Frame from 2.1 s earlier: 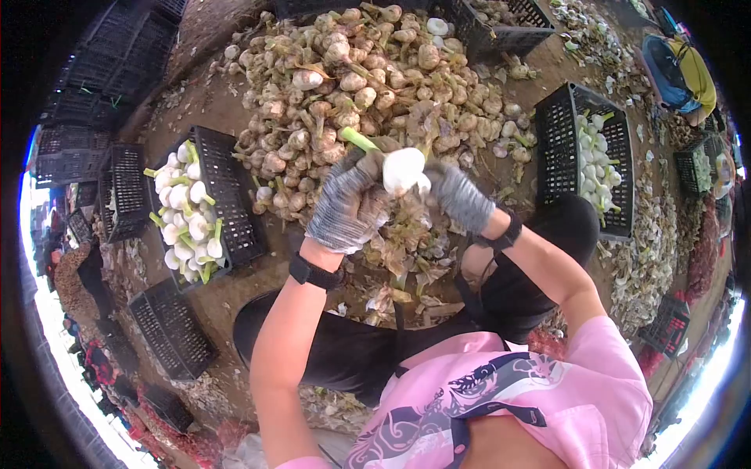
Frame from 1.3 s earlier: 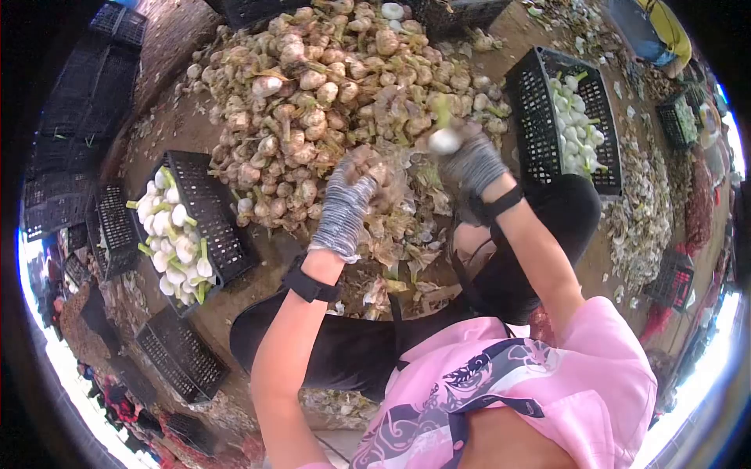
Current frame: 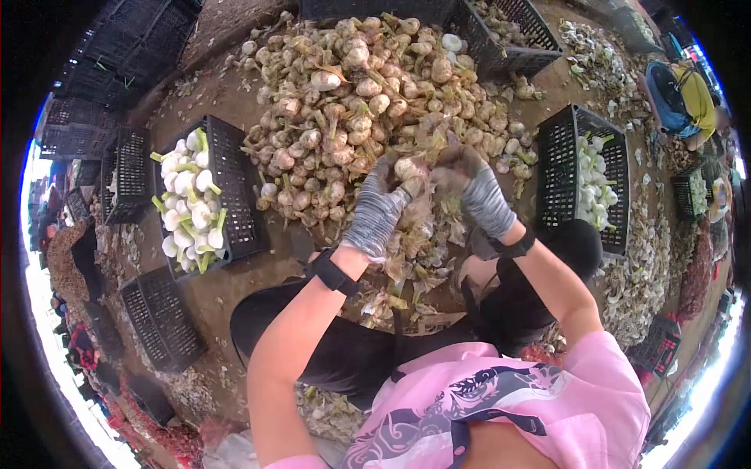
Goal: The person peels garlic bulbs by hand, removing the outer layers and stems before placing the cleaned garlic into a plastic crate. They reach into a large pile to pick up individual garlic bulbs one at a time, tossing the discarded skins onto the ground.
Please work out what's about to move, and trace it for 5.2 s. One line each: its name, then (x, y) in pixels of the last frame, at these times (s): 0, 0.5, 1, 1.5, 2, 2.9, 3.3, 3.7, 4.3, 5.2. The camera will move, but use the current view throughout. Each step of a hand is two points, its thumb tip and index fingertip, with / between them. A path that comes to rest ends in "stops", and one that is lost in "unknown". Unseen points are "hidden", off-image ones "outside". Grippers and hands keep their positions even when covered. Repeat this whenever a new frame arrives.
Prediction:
garlic bulb with green stem: (408, 169) (412, 171) (406, 179) (411, 165) (400, 179) (406, 164) (424, 181) (592, 179) hidden hidden
left hand: (419, 179)/(409, 153) (426, 189)/(410, 158) (383, 163)/(396, 171) (424, 172)/(414, 158) (385, 149)/(402, 173) (393, 156)/(403, 144) (411, 172)/(414, 169) (429, 196)/(429, 188) (423, 198)/(420, 191) (437, 192)/(418, 147)
right hand: (436, 181)/(441, 155) (437, 166)/(436, 150) (426, 193)/(424, 177) (433, 185)/(426, 175) (436, 195)/(425, 188) (457, 165)/(440, 166) (432, 206)/(426, 180) (592, 183)/(581, 168) (460, 139)/(465, 137) (449, 162)/(445, 158)

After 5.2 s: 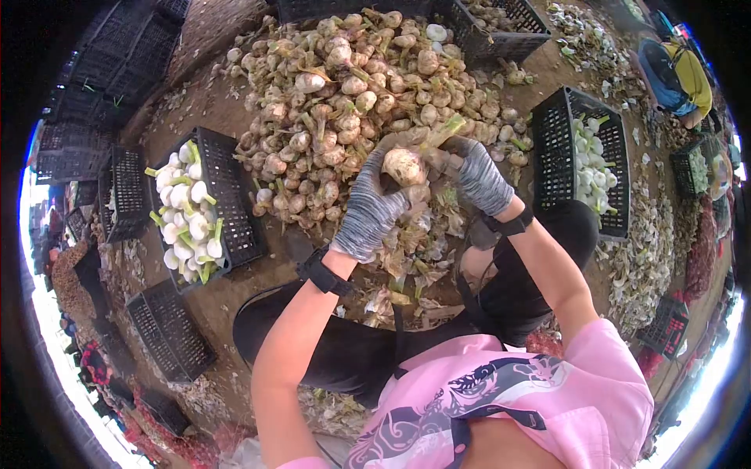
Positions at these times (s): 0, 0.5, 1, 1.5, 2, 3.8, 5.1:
garlic bulb with long thick green stem: (405, 165) (391, 145) (398, 144) (383, 170) (392, 170) hidden hidden
left hand: (424, 188)/(402, 144) (368, 135)/(388, 141) (409, 159)/(389, 123) (360, 138)/(363, 152) (392, 164)/(387, 151) (346, 152)/(345, 145) (400, 173)/(382, 133)
right hand: (434, 157)/(431, 153) (411, 197)/(404, 174) (429, 159)/(427, 136) (431, 173)/(421, 155) (455, 157)/(444, 153) (432, 83)/(432, 82) (411, 143)/(412, 139)

